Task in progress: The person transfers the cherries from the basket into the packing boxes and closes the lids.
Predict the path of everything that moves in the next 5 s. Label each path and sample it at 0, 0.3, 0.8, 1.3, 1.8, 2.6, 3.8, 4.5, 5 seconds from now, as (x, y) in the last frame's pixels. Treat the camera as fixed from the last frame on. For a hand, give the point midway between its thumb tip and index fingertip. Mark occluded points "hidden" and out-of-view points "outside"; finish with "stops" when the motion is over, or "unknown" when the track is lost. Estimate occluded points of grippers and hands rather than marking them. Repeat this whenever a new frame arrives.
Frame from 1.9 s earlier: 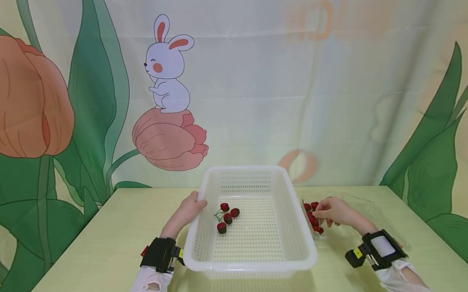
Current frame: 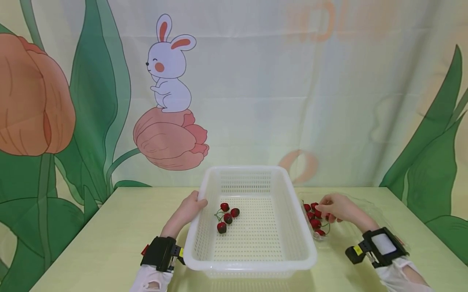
right hand: (302, 202) (295, 191) (282, 180) (265, 176) (245, 176) (222, 189) (219, 206) (218, 210) (221, 211)

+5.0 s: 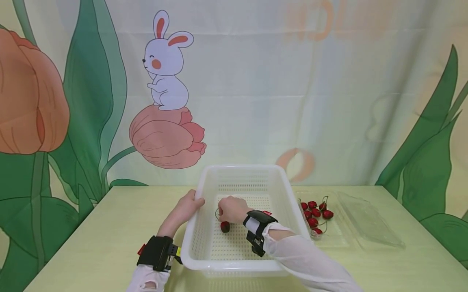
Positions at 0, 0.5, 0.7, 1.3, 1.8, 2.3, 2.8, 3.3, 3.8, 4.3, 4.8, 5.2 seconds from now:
pair of red cherries: (225, 225) (228, 226) (231, 228) (234, 230) (237, 227) (235, 221) (235, 219) (232, 215) (230, 213) (226, 207) (225, 204) (226, 201)
right hand: (218, 210) (221, 209) (222, 209) (224, 211) (224, 208) (227, 200) (229, 197) (228, 193) (225, 191) (223, 186) (221, 184) (222, 181)

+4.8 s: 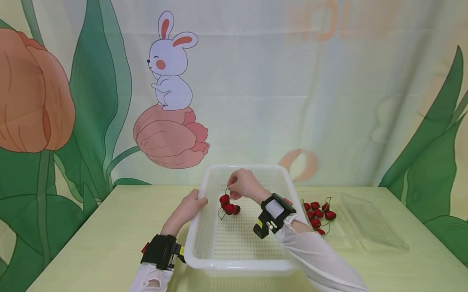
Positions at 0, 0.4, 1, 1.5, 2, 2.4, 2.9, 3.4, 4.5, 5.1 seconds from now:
pair of red cherries: (227, 204) (229, 201) (233, 195) (235, 192) (239, 191) (244, 189) (249, 186) (256, 185) (275, 184) (284, 185)
right hand: (224, 183) (225, 181) (229, 176) (231, 173) (236, 171) (240, 170) (245, 168) (251, 166) (269, 165) (278, 166)

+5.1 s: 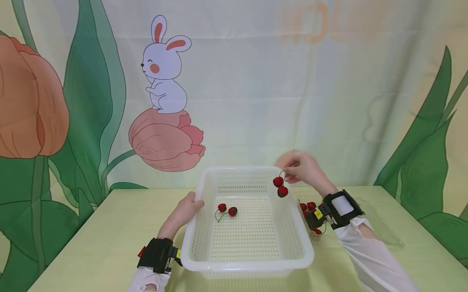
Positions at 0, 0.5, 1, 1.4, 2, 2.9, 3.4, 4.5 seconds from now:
pair of red cherries: (280, 186) (288, 187) (296, 187) (302, 189) (311, 193) (326, 202) (331, 212) (325, 226)
right hand: (273, 167) (280, 168) (288, 169) (294, 169) (301, 174) (313, 182) (315, 190) (310, 203)

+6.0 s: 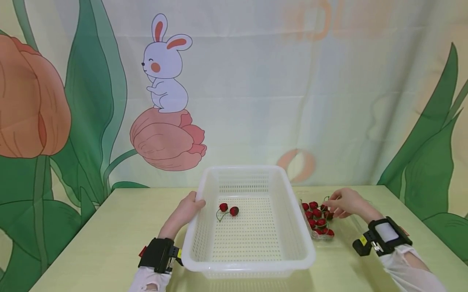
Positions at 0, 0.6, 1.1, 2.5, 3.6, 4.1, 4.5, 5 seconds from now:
right hand: (310, 197) (309, 186) (302, 178) (260, 173) (229, 186) (222, 193) (219, 203) (218, 211)

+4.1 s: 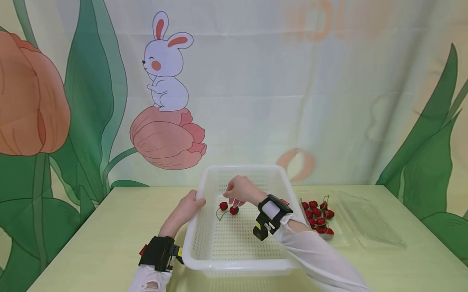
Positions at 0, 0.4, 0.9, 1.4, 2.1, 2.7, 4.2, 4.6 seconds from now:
right hand: (222, 192) (219, 202) (218, 210) (218, 212) (223, 216) (223, 208) (221, 192) (219, 188)

